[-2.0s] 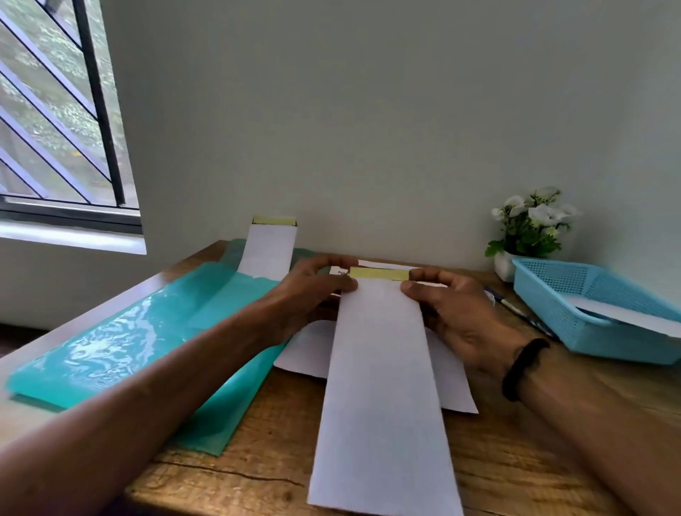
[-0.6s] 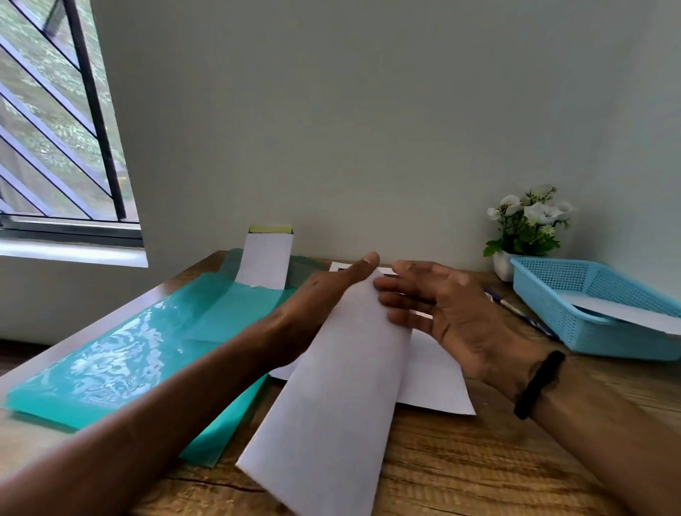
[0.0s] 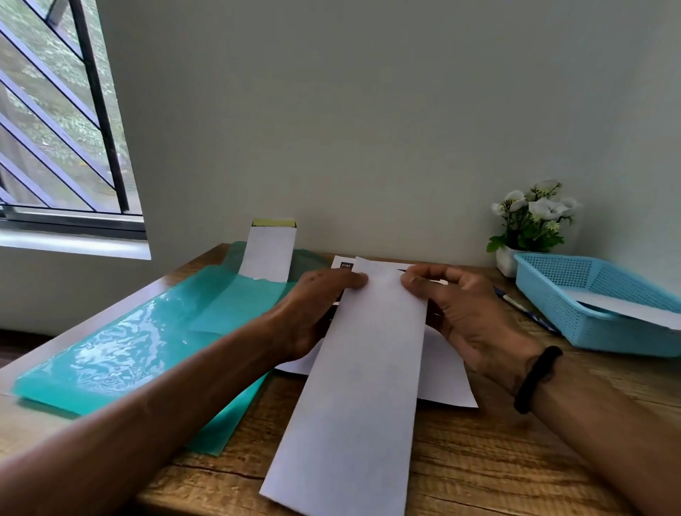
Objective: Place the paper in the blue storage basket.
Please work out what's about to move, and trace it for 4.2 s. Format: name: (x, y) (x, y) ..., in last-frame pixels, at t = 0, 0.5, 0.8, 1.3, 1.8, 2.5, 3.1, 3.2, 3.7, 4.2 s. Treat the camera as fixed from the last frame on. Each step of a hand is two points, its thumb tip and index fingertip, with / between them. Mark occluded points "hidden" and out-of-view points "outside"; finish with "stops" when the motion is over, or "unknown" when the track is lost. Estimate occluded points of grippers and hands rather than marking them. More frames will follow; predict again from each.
white envelope: (360, 372) (388, 364) (391, 319) (399, 338) stops
roll of stamps: (484, 296) (484, 296) (484, 296) (484, 296) (475, 295) (424, 282) (380, 284) (371, 285) (398, 308) (435, 298)
small teal stamp: hidden hidden hidden hidden hidden hidden (392, 283) (398, 276) (398, 266) (431, 262)
left hand: (370, 279)/(373, 287) (343, 262)/(340, 275) (353, 249)/(334, 240) (397, 344)/(396, 306) (387, 312)/(387, 288) (384, 309)/(386, 262) (376, 296)/(374, 269) (374, 296)/(372, 268) (394, 320)/(397, 295) (395, 305)/(380, 249)
right hand: (405, 281)/(408, 274) (384, 292)/(380, 273) (400, 291)/(409, 268) (476, 279)/(478, 264) (479, 299)/(481, 285) (432, 284)/(431, 271) (402, 283)/(400, 265) (411, 273)/(409, 256) (403, 294)/(415, 239) (430, 308)/(445, 223)

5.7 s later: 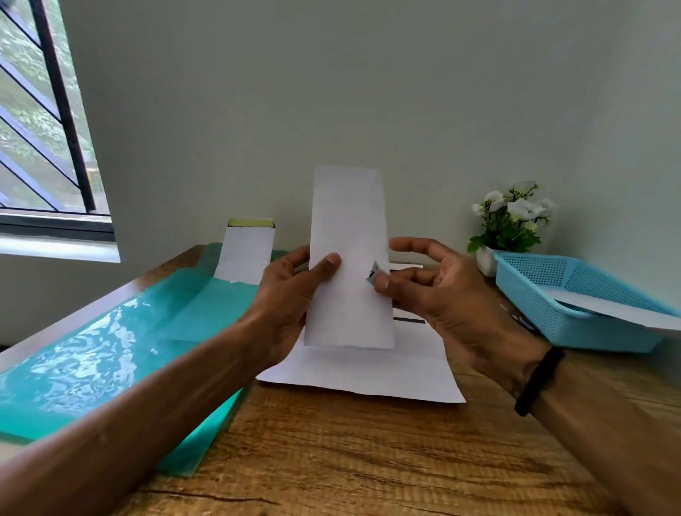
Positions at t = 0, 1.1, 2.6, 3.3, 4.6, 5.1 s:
white envelope: (349, 255) (361, 214) (358, 214) (345, 207) (357, 217) (416, 236)
small teal stamp: (377, 275) (377, 294) (374, 299) (370, 289) (307, 297) (306, 287)
left hand: (338, 257)/(336, 247) (361, 282)/(364, 275) (368, 294)/(360, 278) (358, 281)/(350, 276) (314, 254)/(307, 248) (349, 252)/(334, 218)
right hand: (379, 279)/(393, 243) (378, 292)/(395, 266) (368, 296)/(393, 270) (383, 280)/(401, 252) (433, 161)/(435, 156) (534, 204)/(507, 164)

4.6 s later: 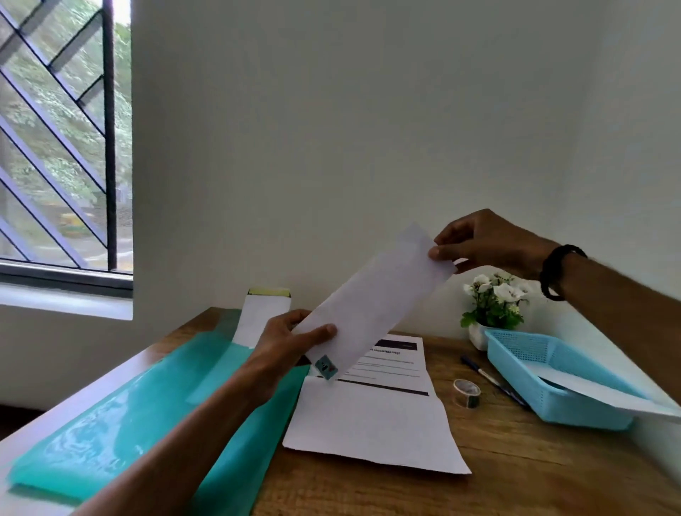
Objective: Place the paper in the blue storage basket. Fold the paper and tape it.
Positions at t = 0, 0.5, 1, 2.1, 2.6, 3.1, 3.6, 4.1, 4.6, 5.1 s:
white envelope: (375, 300) (404, 317) (555, 287) (574, 384) (581, 383) (574, 383) (577, 379) (586, 378) stops
left hand: (335, 329)/(326, 322) (369, 331)/(353, 298) (640, 321)/(602, 272) (648, 418)/(634, 383) (615, 406)/(631, 382) (624, 416)/(617, 393) (612, 416)/(620, 395) (482, 341)/(469, 337) (234, 343)/(239, 333) (233, 351)/(236, 334)
right hand: (434, 256)/(435, 251) (516, 303)/(493, 268) outside outside/(674, 380) outside (674, 425)/(649, 383) (668, 421)/(657, 395) (509, 382)/(508, 360) (290, 332)/(291, 335) (285, 309)/(284, 304)

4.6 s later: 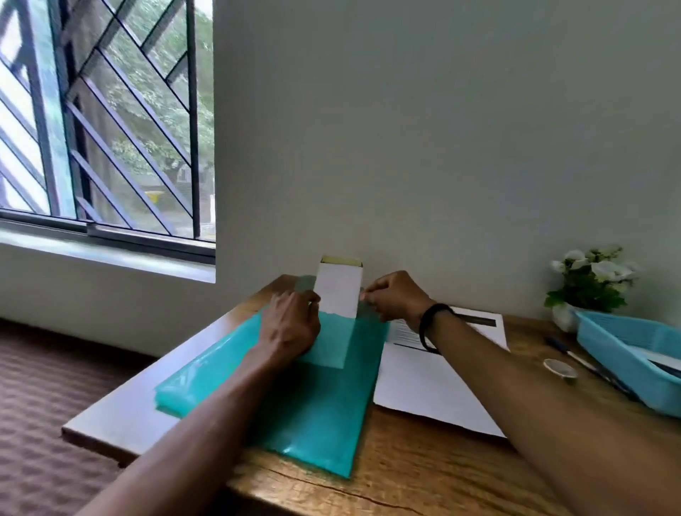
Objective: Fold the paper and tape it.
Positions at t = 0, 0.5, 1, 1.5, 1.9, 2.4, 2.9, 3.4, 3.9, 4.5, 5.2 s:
white envelope with yellow flap: (334, 309) (339, 289) (371, 223) (312, 362) (320, 387) stops
printed paper sheet: (431, 367) (431, 367) (431, 367) (431, 367) (431, 367) (431, 367) (465, 375) (464, 364) (479, 388) (456, 391) (467, 378)
teal plastic folder: (293, 383) (293, 383) (293, 383) (266, 364) (257, 356) stops
left hand: (314, 307)/(317, 298) (312, 314)/(313, 299) (309, 288)/(306, 306) (269, 240)/(291, 264) (381, 328)/(387, 326) (402, 321)/(395, 339) (416, 309)/(397, 294) (402, 277)/(404, 278) (421, 322)/(428, 306) (407, 309)/(422, 304) (432, 303)/(431, 306)
right hand: (366, 300)/(366, 303) (360, 278)/(358, 273) (404, 202)/(406, 199) (356, 340)/(358, 328) (421, 337)/(431, 323) (497, 374)/(501, 368) (497, 372)/(500, 342) (522, 326)/(544, 298) (525, 351)/(524, 319) (558, 330)/(527, 331) (537, 342)/(539, 324)

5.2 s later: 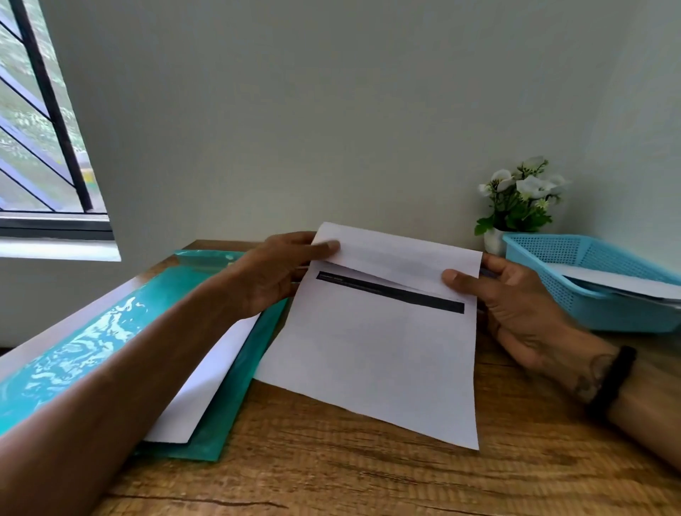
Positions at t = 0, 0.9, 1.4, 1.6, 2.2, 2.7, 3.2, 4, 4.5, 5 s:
printed paper sheet: (383, 325) (399, 302) (406, 313) (402, 301) (391, 295) (408, 269) (379, 273) (361, 275) (376, 268) (401, 279)
left hand: (335, 248)/(341, 252) (320, 256)/(328, 254) (342, 278)/(347, 256) (341, 276)/(342, 247) (336, 256)/(337, 244) (335, 219)/(336, 252) (327, 248)/(310, 225) (373, 251)/(363, 244) (317, 220)/(309, 216) (303, 214)/(289, 239)
right hand: (449, 274)/(455, 254) (451, 271)/(455, 248) (460, 278)/(451, 257) (471, 270)/(459, 240) (433, 296)/(435, 269) (446, 280)/(437, 270) (463, 257)/(430, 256) (401, 312)/(394, 296) (423, 301)/(422, 276) (432, 292)/(436, 269)

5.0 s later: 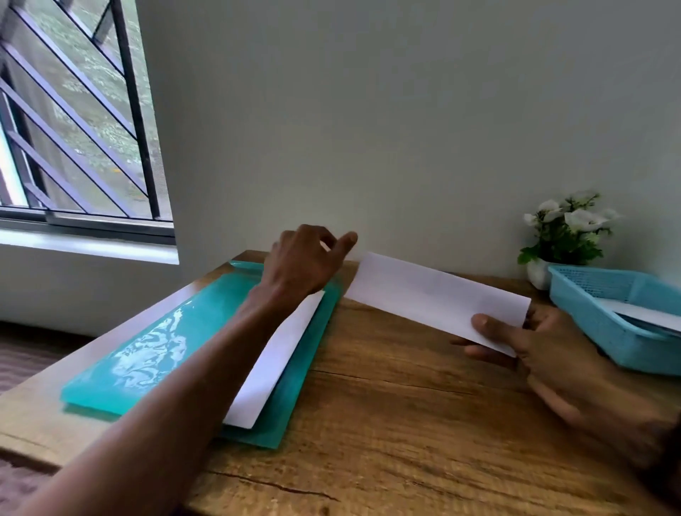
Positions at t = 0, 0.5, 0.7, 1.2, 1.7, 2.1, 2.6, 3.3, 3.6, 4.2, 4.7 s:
white envelope with yellow flap: (275, 351) (265, 357) (263, 350) (252, 354) (273, 325) (267, 329) (259, 331) (248, 286) (250, 280) (263, 285) (269, 282)
printed paper sheet: (438, 301) (438, 310) (435, 309) (434, 307) (438, 306) (443, 302) (443, 301) (444, 295) (451, 278) (442, 290) (437, 306)
teal plastic folder: (197, 343) (197, 343) (197, 343) (197, 343) (257, 411) (238, 368) stops
left hand: (355, 234)/(339, 255) (315, 309)/(274, 289) (297, 298)/(276, 283) (289, 302)/(274, 298) (300, 247)/(287, 271) (283, 257)/(275, 281) (272, 262)/(267, 282) (276, 229)/(280, 233) (324, 246)/(319, 269) (335, 231)/(321, 257) (341, 236)/(333, 256)
right hand: (476, 316)/(479, 293) (475, 326)/(482, 304) (473, 326)/(478, 306) (472, 322)/(475, 300) (473, 320)/(476, 300) (477, 319)/(479, 300) (478, 319)/(481, 300) (478, 313)/(487, 293) (490, 302)/(495, 284) (478, 312)/(479, 294) (468, 324)/(471, 304)

